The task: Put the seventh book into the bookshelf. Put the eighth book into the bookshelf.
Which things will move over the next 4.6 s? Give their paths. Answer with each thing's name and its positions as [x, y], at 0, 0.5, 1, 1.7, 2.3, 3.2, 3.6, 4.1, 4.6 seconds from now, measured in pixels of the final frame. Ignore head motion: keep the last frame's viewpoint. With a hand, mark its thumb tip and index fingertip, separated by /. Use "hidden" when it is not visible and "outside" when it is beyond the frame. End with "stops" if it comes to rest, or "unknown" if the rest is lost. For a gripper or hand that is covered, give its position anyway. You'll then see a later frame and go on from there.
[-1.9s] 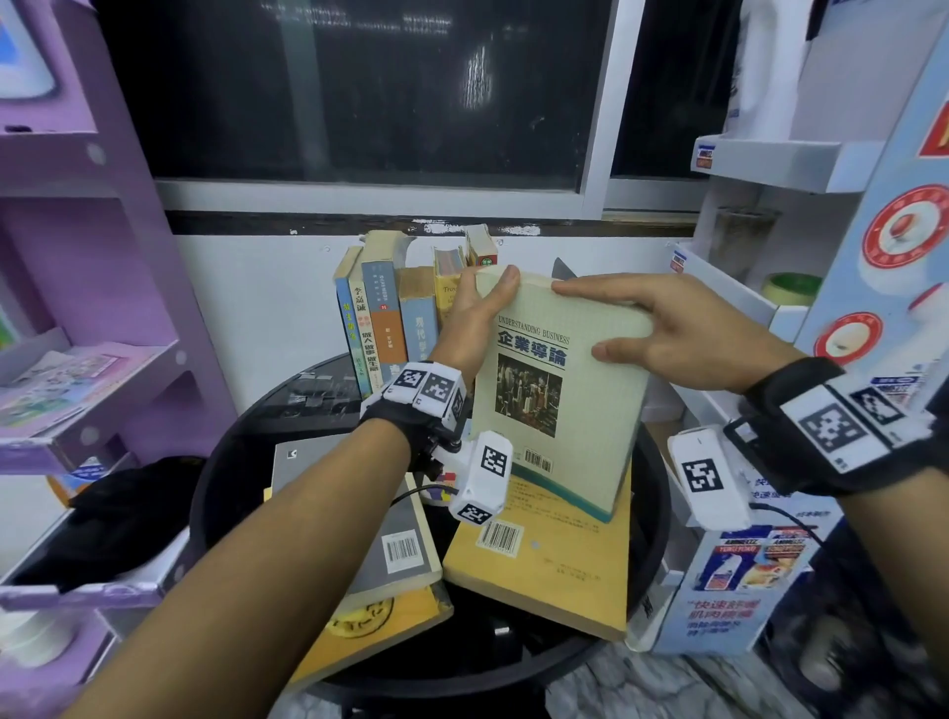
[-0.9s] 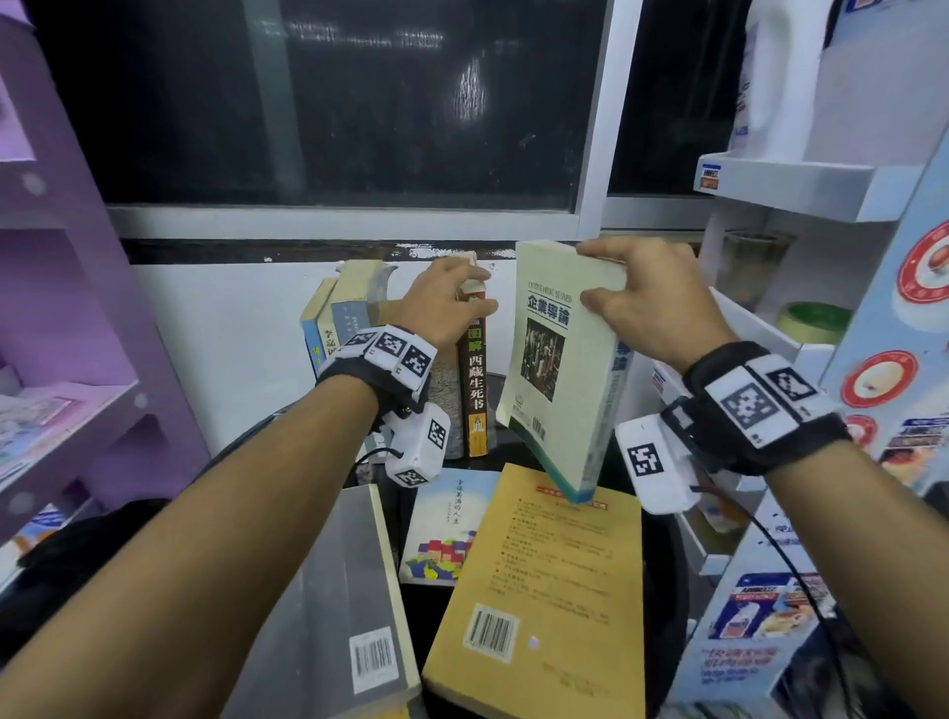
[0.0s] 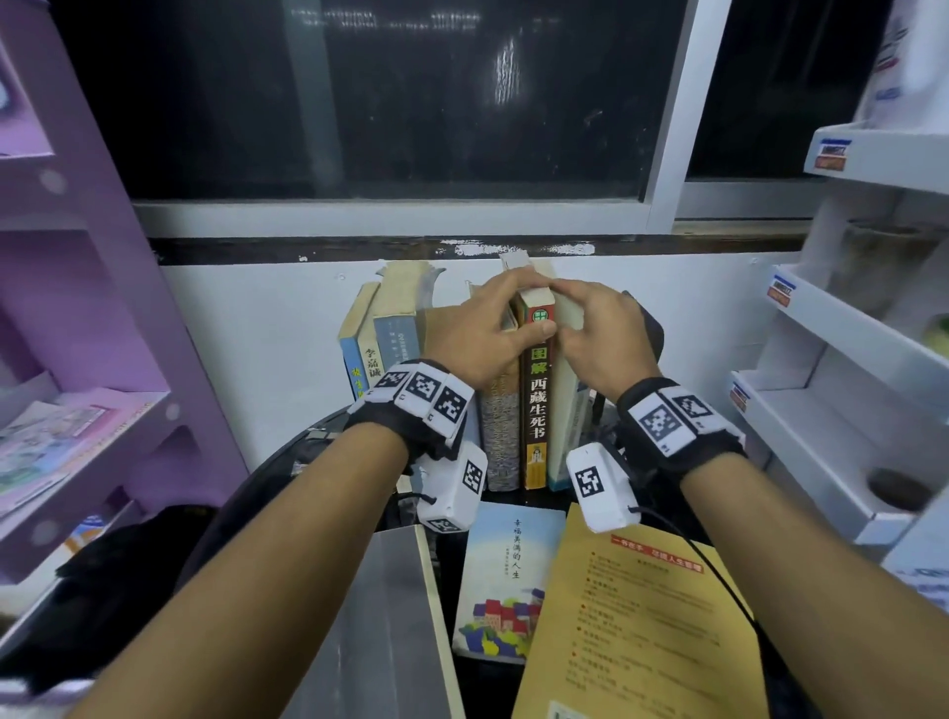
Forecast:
pale green textbook: [566, 388] [568, 398] [557, 404] [556, 414] [569, 427] [525, 664] stops
left hand: [549, 323]/[548, 281] [551, 321]/[549, 280] [555, 331]/[547, 275] [556, 333]/[545, 277] [553, 342]/[540, 280] [421, 468]/[409, 403] [353, 561]/[326, 502] [345, 620]/[296, 544] [324, 611]/[294, 516]
right hand: [566, 322]/[548, 278] [562, 385]/[551, 280] [548, 377]/[541, 290] [548, 381]/[552, 286] [552, 379]/[564, 289] [458, 500]/[476, 417] [375, 602]/[420, 521] [356, 660]/[406, 570] [362, 692]/[400, 541]

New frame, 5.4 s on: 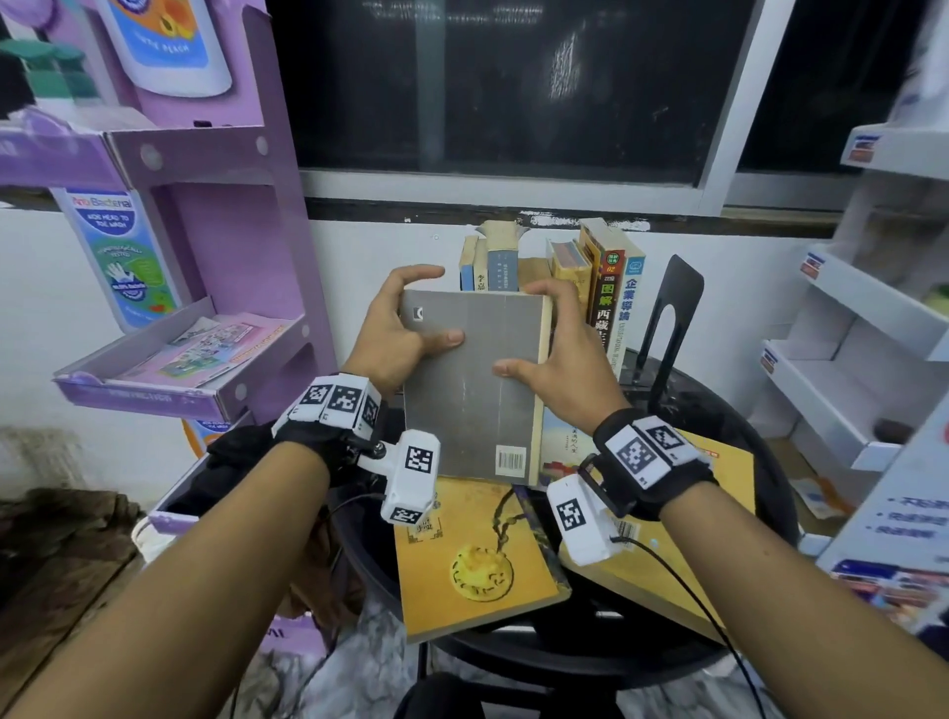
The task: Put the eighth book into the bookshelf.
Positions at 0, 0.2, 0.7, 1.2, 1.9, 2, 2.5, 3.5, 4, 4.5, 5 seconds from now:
gray book with barcode: [472, 385] [474, 390] [473, 392] [472, 398] [572, 387] [605, 388] [711, 375] [651, 326] [640, 339] [633, 336] [628, 337]
left hand: [462, 337]/[440, 276] [466, 348]/[443, 296] [460, 351]/[438, 299] [462, 351]/[443, 296] [524, 303]/[521, 263] [547, 299]/[545, 263] [633, 282]/[627, 251] [633, 284]/[636, 246] [631, 283]/[629, 244] stops
right hand: [496, 366]/[530, 294] [501, 349]/[534, 306] [496, 344]/[475, 295] [493, 353]/[465, 291] [603, 319]/[580, 259] [633, 318]/[609, 259] [739, 311]/[725, 256] [658, 277]/[657, 238] [632, 291]/[627, 255] [627, 338]/[626, 258] [621, 329]/[625, 260]

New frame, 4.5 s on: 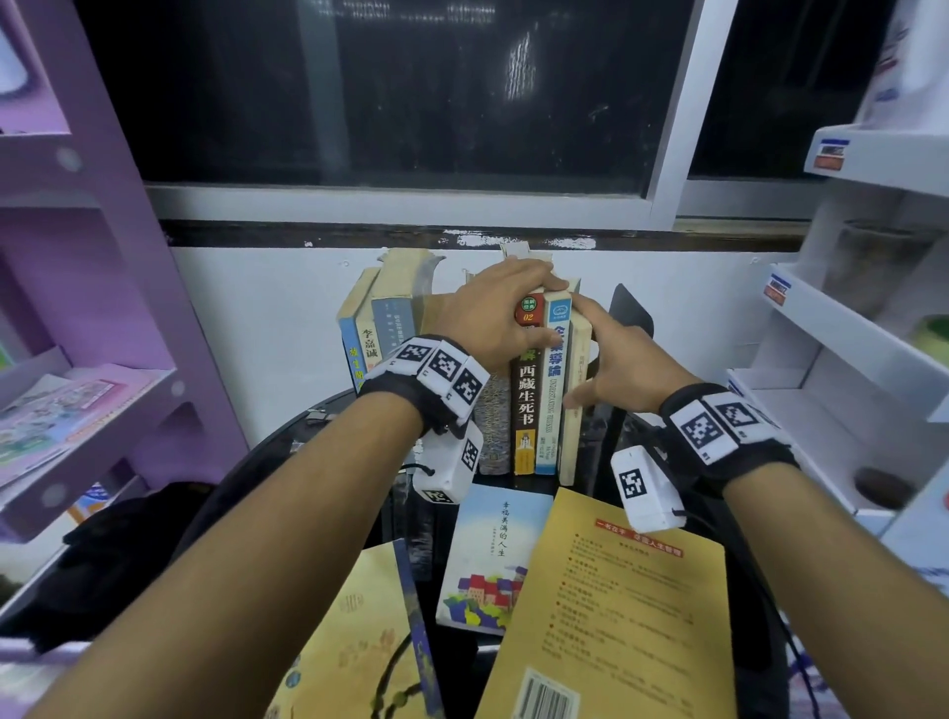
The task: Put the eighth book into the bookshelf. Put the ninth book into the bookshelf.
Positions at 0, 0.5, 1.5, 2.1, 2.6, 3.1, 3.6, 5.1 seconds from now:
gray book with barcode: [574, 393] [567, 392] [569, 397] [575, 396] [596, 425] stops
yellow book with red banner: [615, 615] [615, 615] [615, 615] [615, 615] [615, 615] [615, 615] [598, 604] [611, 565]
left hand: [558, 333]/[558, 285] [557, 332]/[556, 287] [558, 335]/[555, 288] [554, 333]/[553, 275] [548, 391]/[546, 315] [571, 538]/[547, 456] [585, 582]/[541, 507] [580, 563]/[551, 470]
right hand: [564, 402]/[558, 297] [557, 388]/[557, 300] [559, 389]/[562, 317] [574, 388]/[577, 293] [606, 452]/[608, 370] [647, 563]/[663, 498] [651, 600]/[688, 550] [647, 567]/[682, 503]

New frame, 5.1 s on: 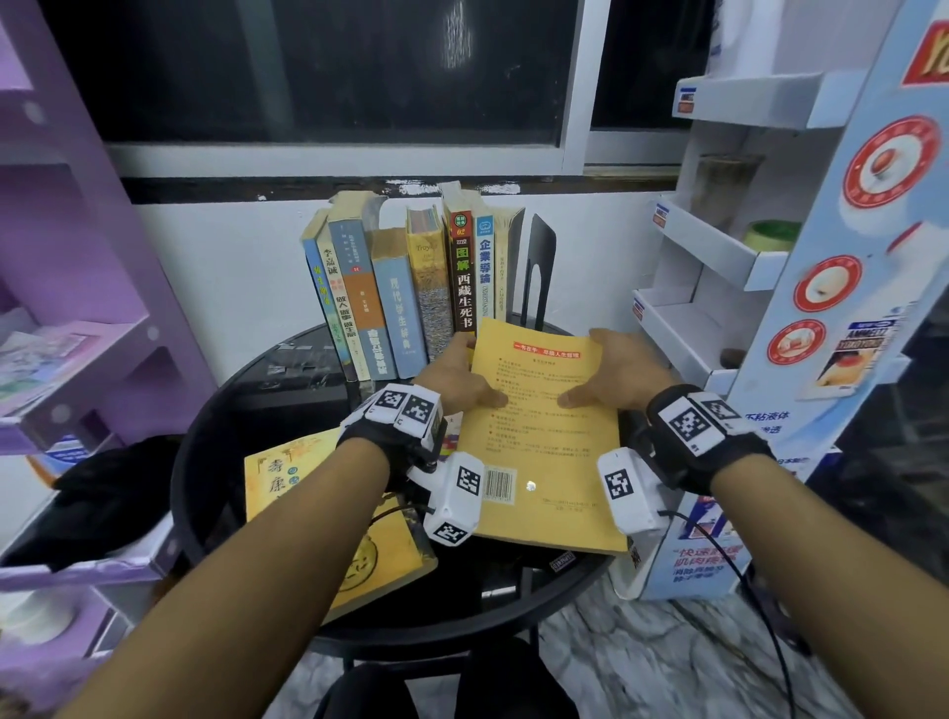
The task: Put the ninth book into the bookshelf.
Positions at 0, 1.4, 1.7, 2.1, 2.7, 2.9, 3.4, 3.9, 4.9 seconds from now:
yellow book with red banner: [541, 437] [526, 346] [525, 351] [518, 359] [579, 345] [586, 333] [570, 309] [552, 283] [518, 281]
left hand: [504, 403]/[482, 348] [482, 286]/[467, 261] [478, 287]/[470, 260] [477, 285]/[475, 263] [484, 229]/[483, 196] [502, 231]/[503, 199] [517, 234]/[525, 207] [507, 257]/[511, 236] [505, 256]/[499, 226]
right hand: [552, 402]/[577, 360] [554, 285]/[565, 236] [543, 289]/[535, 234] [547, 310]/[522, 229] [597, 271]/[589, 202] [605, 261]/[604, 192] [583, 240]/[585, 181] [560, 226]/[568, 173] [506, 230]/[512, 189]

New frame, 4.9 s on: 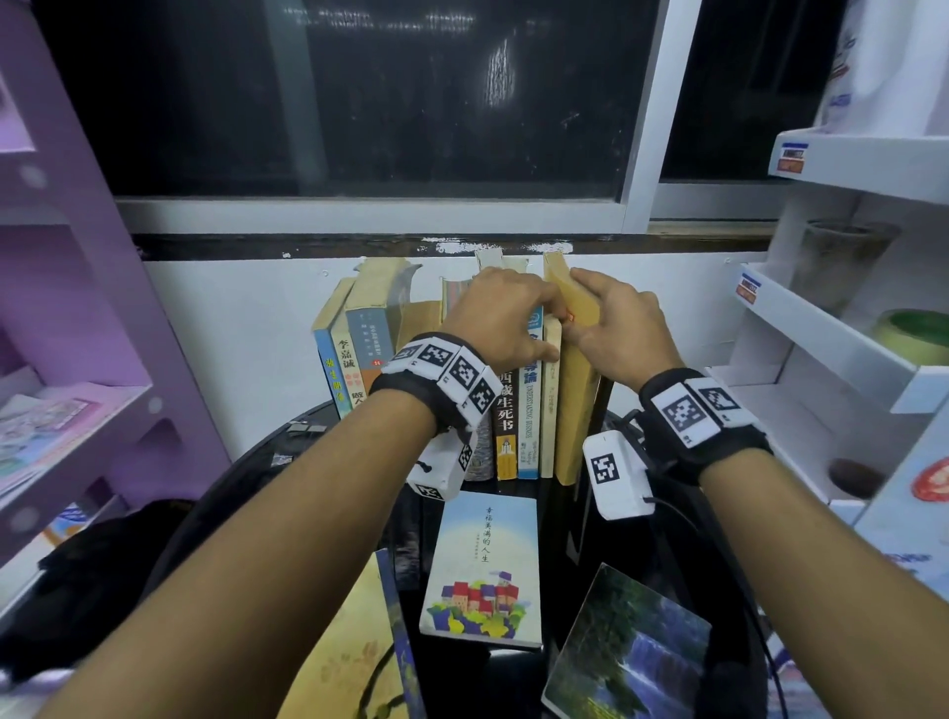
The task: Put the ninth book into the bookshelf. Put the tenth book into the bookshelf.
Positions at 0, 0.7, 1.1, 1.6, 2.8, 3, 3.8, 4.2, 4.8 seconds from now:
left hand: [562, 352]/[557, 313] [561, 349]/[549, 315] [561, 346]/[547, 314] [561, 350]/[545, 314] [562, 331]/[546, 312] [562, 332]/[544, 311] [524, 365]/[527, 327] [496, 443]/[492, 402] [478, 517]/[449, 520]
right hand: [565, 318]/[574, 266] [556, 393]/[561, 275] [556, 388]/[557, 273] [554, 376]/[552, 276] [554, 371]/[556, 279] [551, 371]/[552, 275] [551, 397]/[564, 328] [531, 456]/[550, 397] [484, 545]/[521, 536]

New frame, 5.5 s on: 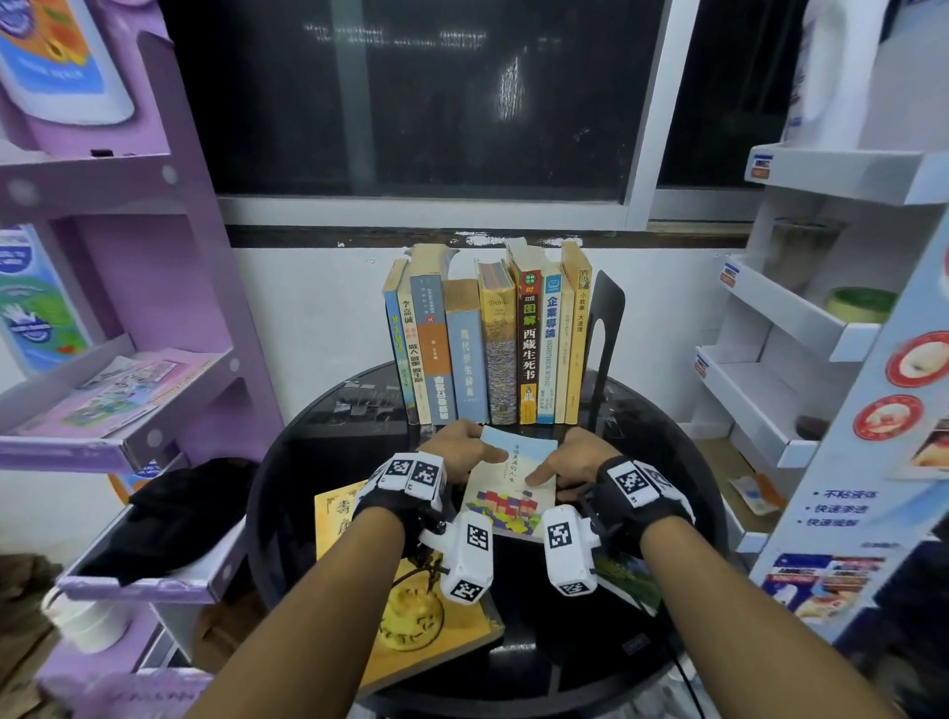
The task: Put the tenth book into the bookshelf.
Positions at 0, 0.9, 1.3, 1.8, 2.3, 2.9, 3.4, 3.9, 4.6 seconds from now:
small light blue book with colorful houses: [510, 483] [505, 419] [520, 414] [578, 410] [630, 389] [607, 353] [594, 360] [586, 365] [585, 368]
left hand: [504, 451]/[487, 440] [483, 405]/[478, 378] [503, 399]/[510, 368] [554, 363]/[558, 336] [604, 312]/[615, 283] [593, 304]/[593, 258] stops
right hand: [522, 486]/[545, 467] [523, 391]/[528, 354] [536, 396]/[519, 338] [597, 379]/[581, 329] [640, 358]/[632, 328] [611, 335]/[610, 298] [585, 336]/[579, 307] [578, 367]/[574, 311] [582, 375]/[574, 310]

